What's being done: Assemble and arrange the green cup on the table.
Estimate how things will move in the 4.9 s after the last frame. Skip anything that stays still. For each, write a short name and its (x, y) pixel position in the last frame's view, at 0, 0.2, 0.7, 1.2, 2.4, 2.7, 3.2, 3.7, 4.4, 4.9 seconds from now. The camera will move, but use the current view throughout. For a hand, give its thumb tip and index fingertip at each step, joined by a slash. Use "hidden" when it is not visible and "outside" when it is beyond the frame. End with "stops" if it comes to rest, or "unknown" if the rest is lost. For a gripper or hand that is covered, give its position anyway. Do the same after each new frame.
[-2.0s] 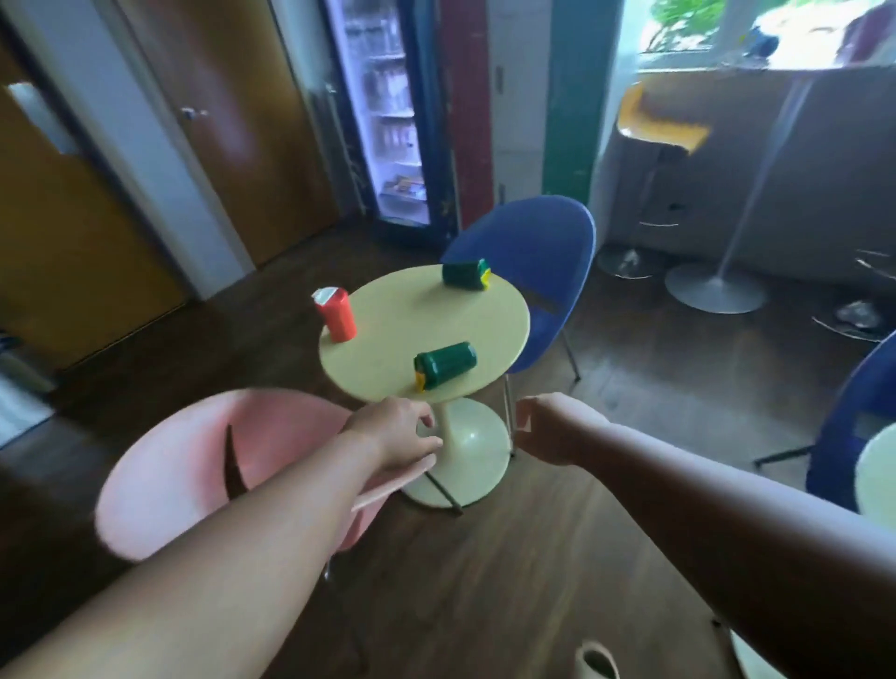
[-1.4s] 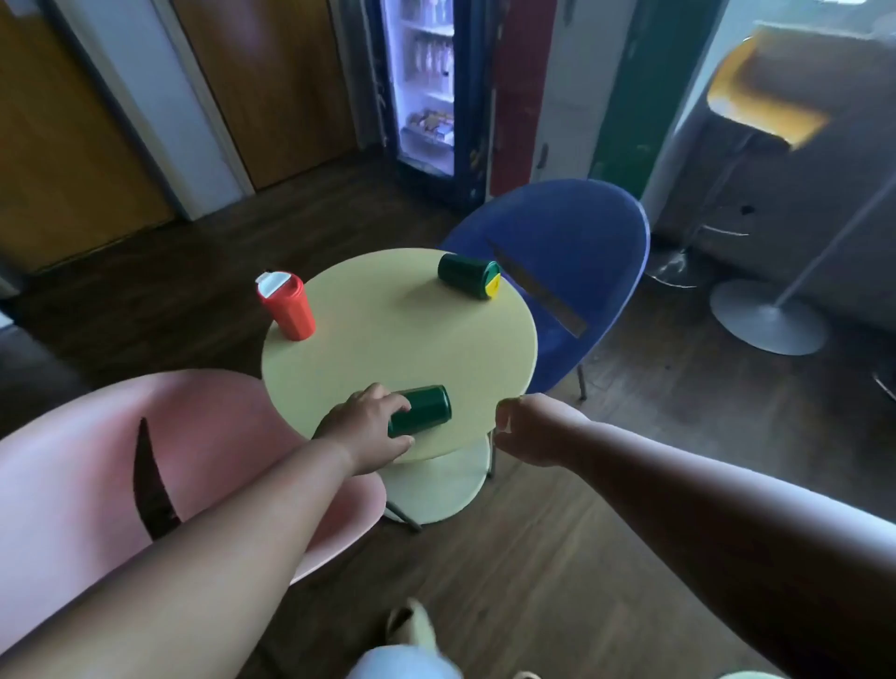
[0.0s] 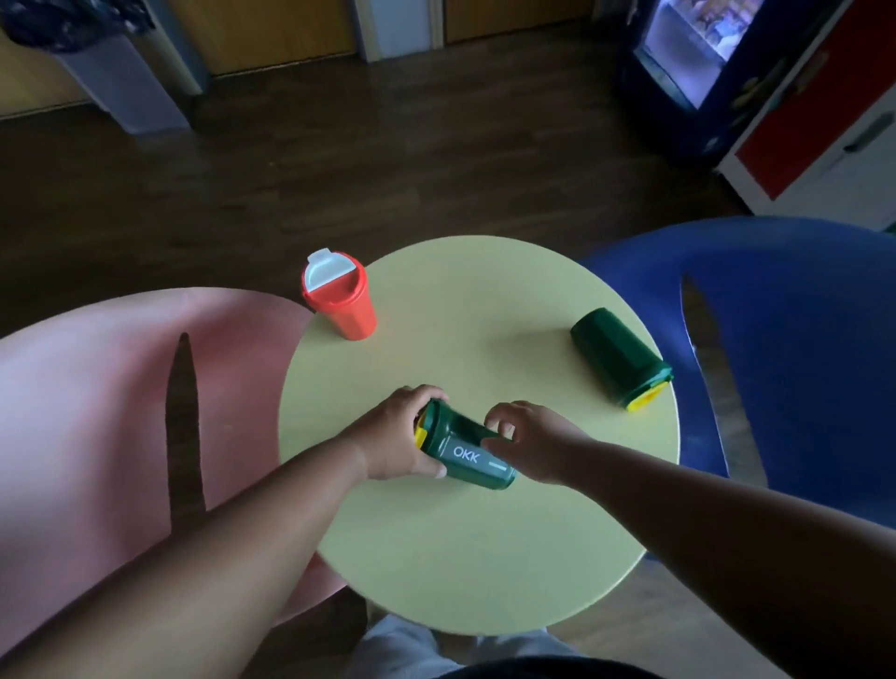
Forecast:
green cup with yellow lid flap: (465, 445) (482, 416) (505, 405) (499, 404) (488, 417) stops
red cup with white lid flap: (340, 295) (340, 295) (340, 295) (340, 295) (357, 296) (427, 329) (453, 344) (456, 336) stops
left hand: (447, 468)/(450, 395) (474, 437)/(471, 366) (533, 445)/(492, 381) (528, 439)/(478, 394) (364, 333)/(363, 258) (415, 365)/(439, 287) (428, 376)/(470, 303) (486, 323)/(510, 287) (610, 395)/(649, 351) (623, 396)/(646, 341)
right hand: (486, 435)/(487, 426) (497, 401)/(495, 403) (512, 381)/(508, 391) (504, 384)/(504, 393) (382, 274)/(383, 283) (461, 306)/(450, 318) (492, 331)/(475, 326) (617, 331)/(605, 320) (655, 397)/(663, 357) (646, 372)/(651, 354)

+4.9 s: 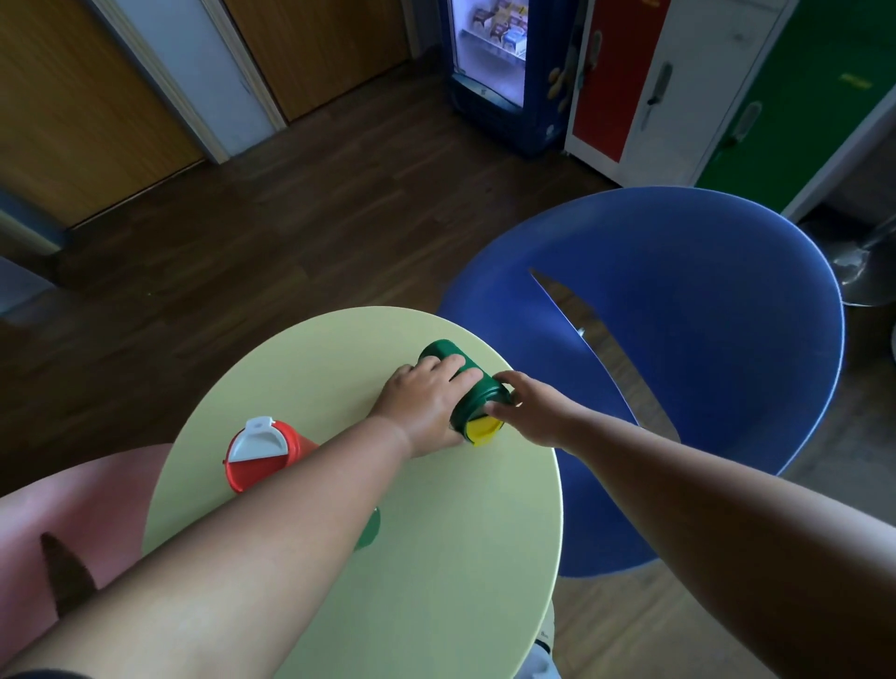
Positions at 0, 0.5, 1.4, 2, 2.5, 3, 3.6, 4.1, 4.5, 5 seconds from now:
green cup with yellow lid flap: (368, 529) (368, 529) (368, 529) (368, 529) (368, 529) (368, 529) (341, 511) (340, 509) (338, 503) (337, 511)
red cup with white lid flap: (266, 455) (266, 455) (269, 470) (266, 463) (272, 455) (274, 462) (238, 460) stops
green cup with yellow lid flap: (469, 393) (435, 425) (412, 408) (382, 416) (343, 429) stops
left hand: (470, 435)/(475, 372) (411, 464)/(422, 388) (285, 438)/(294, 409) (259, 502)/(275, 421) (271, 493)/(278, 407) (270, 506)/(278, 419) (327, 571)/(296, 458) (323, 567)/(294, 442) (316, 564)/(302, 446) (314, 570)/(302, 458)
right hand: (484, 403)/(493, 377) (422, 401)/(452, 410) (400, 387)/(428, 373) (380, 455)/(353, 380) (346, 474)/(310, 392) (354, 477)/(315, 395) (366, 483)/(327, 390) (359, 477)/(325, 393) (345, 459)/(329, 396) (315, 448)/(354, 406)

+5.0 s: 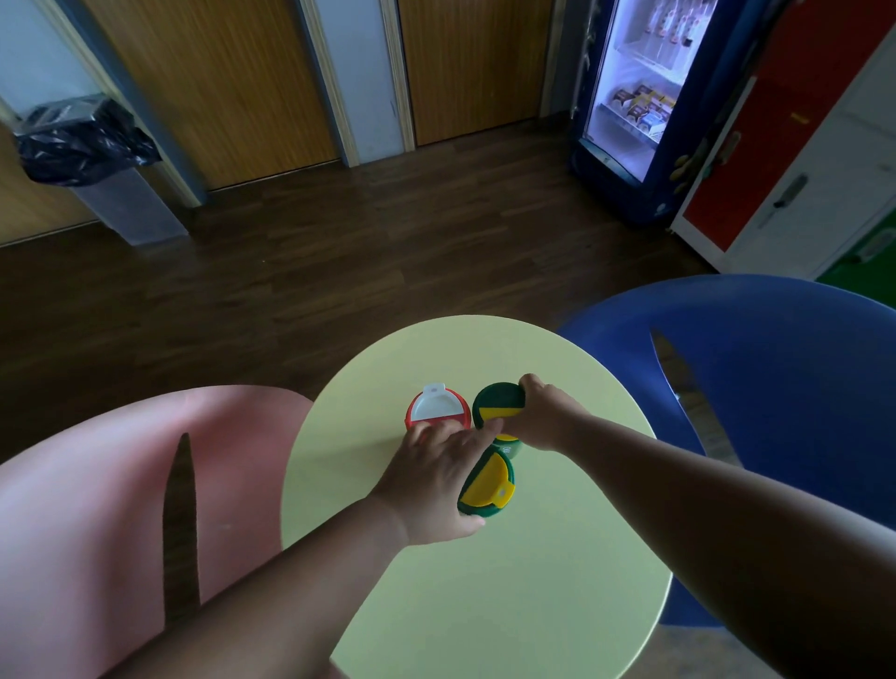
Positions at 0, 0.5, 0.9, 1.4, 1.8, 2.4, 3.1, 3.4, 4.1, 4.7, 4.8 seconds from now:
left hand: (480, 521)/(494, 423) (485, 524)/(493, 424) (480, 530)/(488, 422) (472, 524)/(483, 420) (473, 522)/(482, 422) (439, 426)/(451, 382) (441, 413)/(423, 392) (441, 410)/(420, 393) (444, 414)/(419, 396) (488, 529)/(483, 437) (485, 524)/(483, 435)
right hand: (487, 420)/(517, 397) (504, 435)/(501, 390) (502, 426)/(510, 378) (521, 413)/(508, 385) (521, 407)/(509, 383) (502, 410)/(517, 390) (502, 406)/(499, 381) (499, 405)/(498, 378) (500, 406)/(499, 376) (511, 425)/(515, 374) (510, 429)/(514, 375)

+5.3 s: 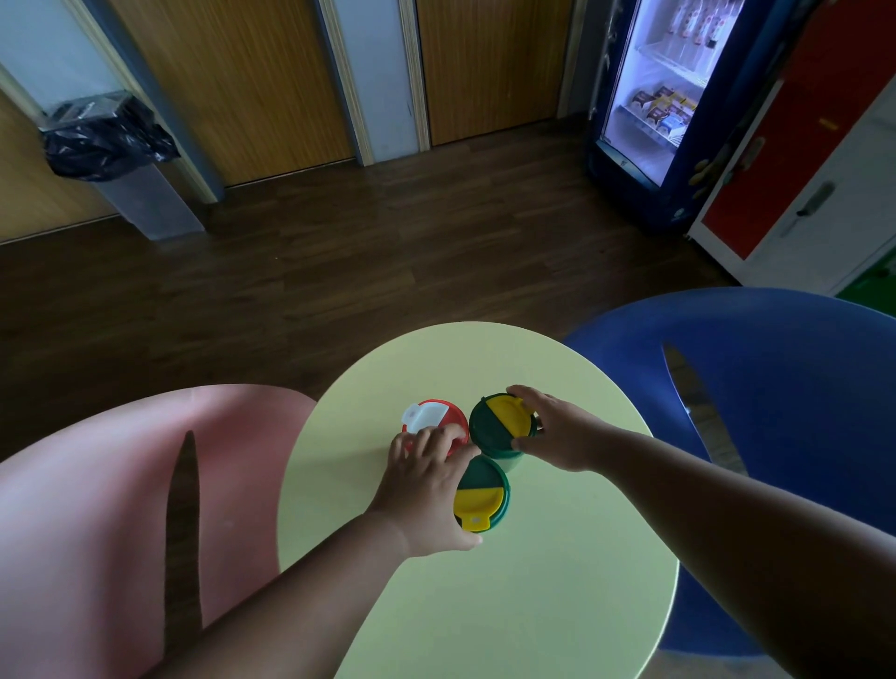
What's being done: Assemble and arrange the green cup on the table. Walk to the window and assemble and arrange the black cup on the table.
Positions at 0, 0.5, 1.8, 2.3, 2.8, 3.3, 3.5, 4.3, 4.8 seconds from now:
left hand: (480, 540)/(474, 455) (485, 543)/(472, 452) (490, 536)/(474, 447) (434, 430)/(427, 397) (437, 428)/(423, 397) (429, 419)/(410, 392) (416, 420)/(404, 406) outside outside
right hand: (511, 442)/(508, 386) (509, 443)/(506, 387) (510, 442)/(507, 388) (506, 429)/(506, 391) (506, 428)/(505, 389) (506, 414)/(507, 379) (520, 400)/(511, 379) outside outside

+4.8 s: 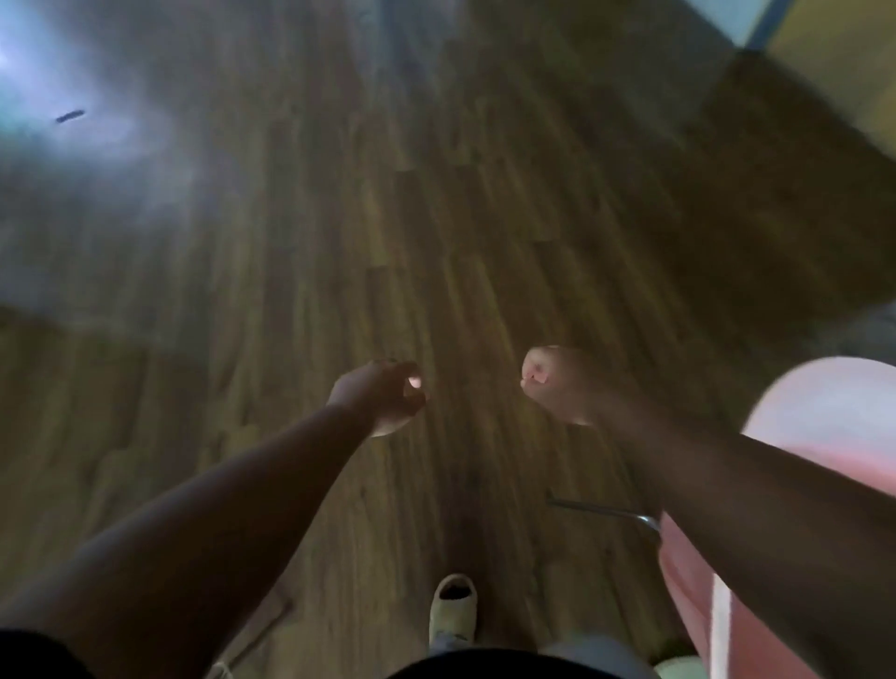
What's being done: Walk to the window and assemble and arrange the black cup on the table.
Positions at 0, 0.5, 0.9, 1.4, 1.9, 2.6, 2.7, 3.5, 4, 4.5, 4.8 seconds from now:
left hand: (423, 391)/(421, 384) (341, 305)/(335, 303) (212, 253)/(207, 255) outside outside outside outside outside unknown
right hand: (525, 379)/(528, 385) (418, 270)/(423, 273) (276, 209)/(284, 210) (66, 158)/(71, 163) outside outside outside outside unknown

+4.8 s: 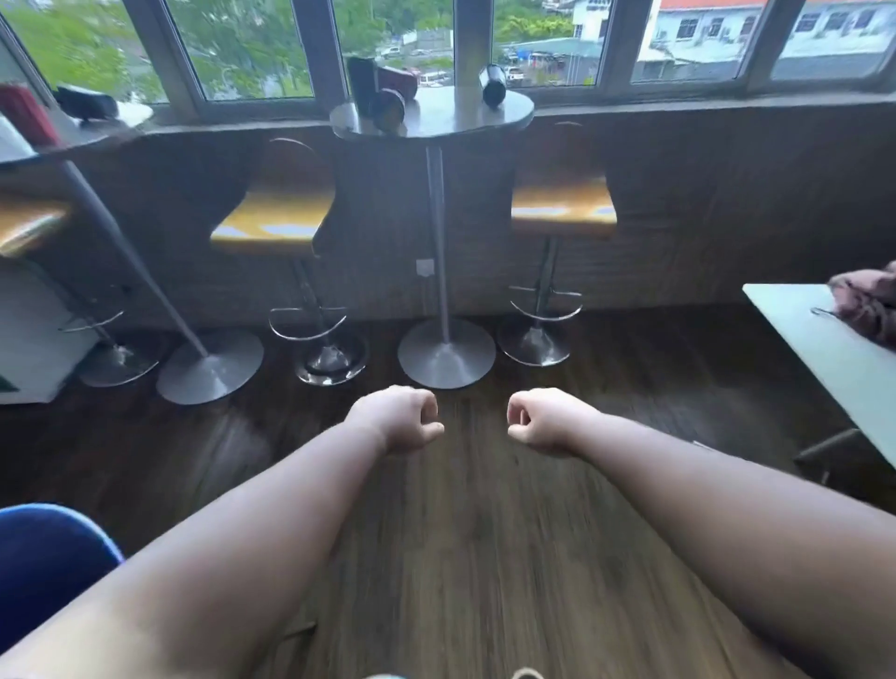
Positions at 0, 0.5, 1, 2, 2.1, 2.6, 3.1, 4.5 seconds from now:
black-green cup with yellow lid flap: (388, 109) (388, 109) (388, 109) (394, 83) (402, 72) (408, 77) (416, 78) (425, 59)
left hand: (442, 414)/(433, 405) (403, 182)/(397, 180) (400, 99)/(393, 86) (409, 90)/(394, 60) (413, 78)/(401, 51) (422, 66)/(420, 52) (432, 61)/(425, 57) (498, 56)/(488, 43)
right hand: (510, 417)/(513, 416) (463, 182)/(463, 182) (433, 108)/(434, 108) (402, 67)/(403, 79) (407, 55)/(408, 76) (413, 51)/(420, 78) (423, 54)/(430, 76) (493, 54)/(494, 56)

